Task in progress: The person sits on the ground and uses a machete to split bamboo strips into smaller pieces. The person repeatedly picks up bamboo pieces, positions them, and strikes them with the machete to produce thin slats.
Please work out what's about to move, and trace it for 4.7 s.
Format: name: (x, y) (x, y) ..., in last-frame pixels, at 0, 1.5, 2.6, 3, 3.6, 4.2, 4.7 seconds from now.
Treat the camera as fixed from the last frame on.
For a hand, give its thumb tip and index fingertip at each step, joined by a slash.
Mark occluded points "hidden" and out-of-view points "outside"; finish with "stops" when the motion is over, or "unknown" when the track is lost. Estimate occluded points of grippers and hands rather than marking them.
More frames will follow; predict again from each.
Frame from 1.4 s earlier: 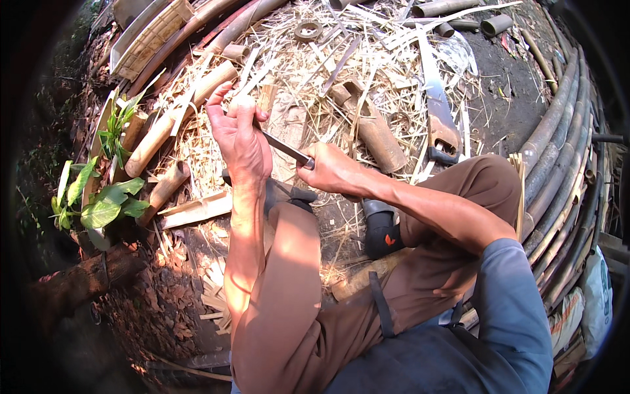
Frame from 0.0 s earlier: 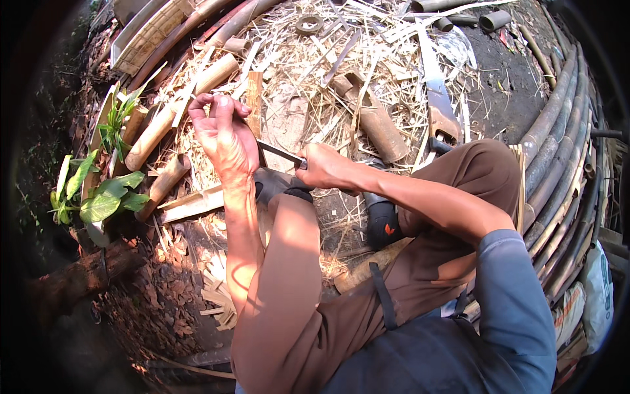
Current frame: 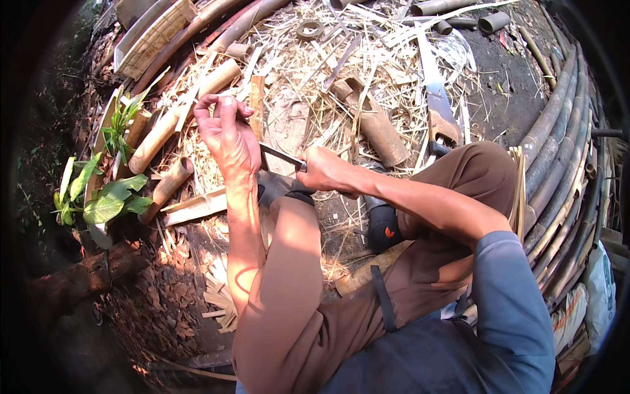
machete with black handle: (281, 156) (269, 157) (273, 175) (255, 213) (256, 216) (251, 206) (268, 204)
flat pale bamboo strip: (258, 140) (237, 155) (239, 158) (219, 228) (226, 235) (232, 235) (235, 233)
thin bamboo offcut strip: hidden (236, 107) (240, 114) (194, 192) (225, 187) (250, 161) (269, 171)
left hand: (233, 95)/(217, 94) (195, 110)/(208, 118) (184, 119)/(197, 127) (148, 253)/(162, 237) (172, 280)/(188, 270) (179, 283)/(195, 273) (181, 284)/(196, 276)
right hand: (303, 171)/(304, 167) (295, 172)/(300, 170) (294, 191)/(293, 185) (288, 236)/(288, 220) (273, 231)/(284, 233) (277, 231)/(286, 225) (287, 222)/(297, 224)

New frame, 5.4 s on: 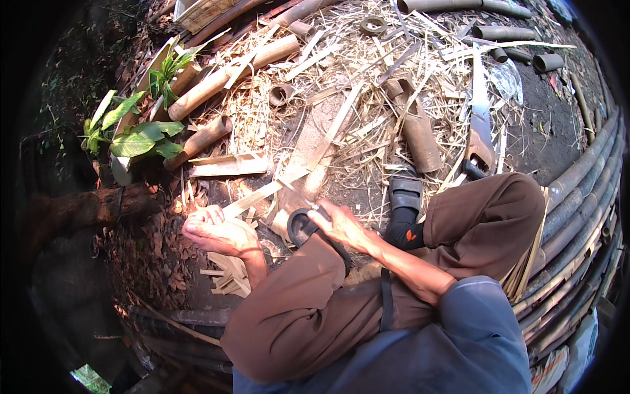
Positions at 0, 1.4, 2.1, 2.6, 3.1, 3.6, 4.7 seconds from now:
machete with black handle: (298, 194) (298, 164) (387, 78) (367, 122) (348, 163) (422, 121) (349, 157)
flat pale bamboo strip: (258, 196) (218, 206) (236, 324) (300, 377) (296, 372) hidden (268, 365)
thin bamboo offcut strip: (337, 123) (337, 123) (337, 123) (337, 123) (337, 123) (349, 101) (372, 91)
left hand: (186, 224)/(204, 221) (238, 189)/(234, 176) (237, 308)/(243, 301) (295, 375)/(301, 377) (276, 363)/(279, 368) (232, 274)/(232, 268) (251, 183)/(253, 183)
right hand: (312, 216)/(320, 214) (329, 197)/(333, 186) (376, 101)/(383, 98) (380, 131)/(388, 128) (361, 178)/(369, 181) (399, 140)/(400, 147) (358, 190)/(368, 194)

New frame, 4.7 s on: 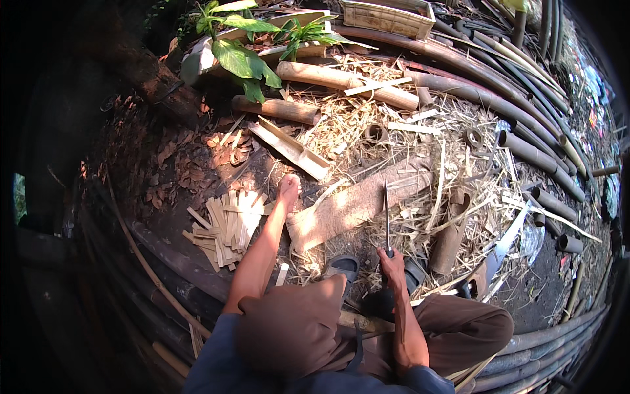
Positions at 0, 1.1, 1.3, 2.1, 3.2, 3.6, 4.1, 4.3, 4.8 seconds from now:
machete with black handle: (387, 219) (392, 229) (372, 246) (390, 232) (436, 183) (411, 148) (403, 167) (407, 160) (409, 158)
half-split bamboo section: (289, 148) (325, 163) (333, 167) (344, 161) (383, 154) (382, 169) (380, 172) (383, 171) (392, 170)
left hand: (292, 178)/(293, 178) (319, 158)/(298, 138) (312, 144)/(298, 115) (320, 126)/(337, 110) (383, 147)/(380, 134) (385, 188)/(388, 175) (386, 192)/(385, 180) (389, 193)/(389, 186) (389, 193)/(391, 180)
right hand: (376, 248)/(380, 256) (381, 269)/(390, 263) (370, 280)/(378, 272) (378, 275)/(385, 270) (420, 252)/(419, 246) (413, 229)/(408, 218) (421, 224)/(402, 225) (421, 228)/(403, 225) (406, 232)/(414, 213)

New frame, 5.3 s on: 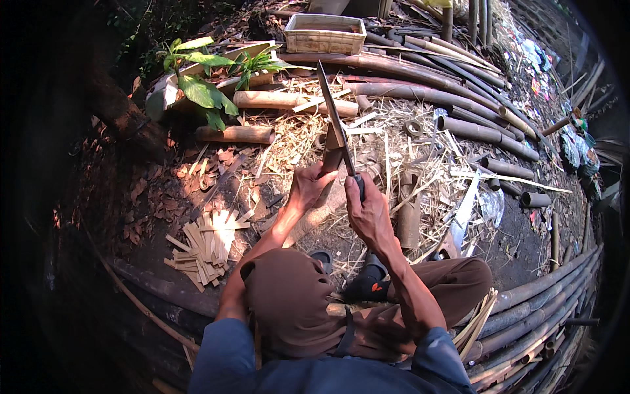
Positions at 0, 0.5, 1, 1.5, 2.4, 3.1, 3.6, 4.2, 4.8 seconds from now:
machete with black handle: (340, 133) (333, 169) (362, 160) (346, 159) (374, 172) (381, 183) (333, 205) (287, 195) (314, 198)
half-split bamboo section: (333, 153) (323, 166) (338, 161) (329, 145) (403, 159) stops
narrow brown bamboo slat: hidden hidden hidden hidden (359, 173) (318, 174) (297, 184) (301, 188) (308, 188)
left hand: (334, 171)/(333, 164) (339, 165)/(330, 155) (367, 146)/(355, 141) (373, 134)/(366, 133) (384, 128)/(374, 128) (213, 146)/(241, 139) (229, 150)/(251, 159) (242, 163)/(251, 181) (248, 165)/(259, 185)
right hand: (349, 181)/(353, 182) (341, 198)/(348, 206) (367, 182)/(370, 176) (349, 193)/(356, 197) (383, 203)/(388, 203) (376, 211)/(381, 213) (337, 240)/(348, 235) (304, 232)/(311, 238) (325, 226)/(331, 236)

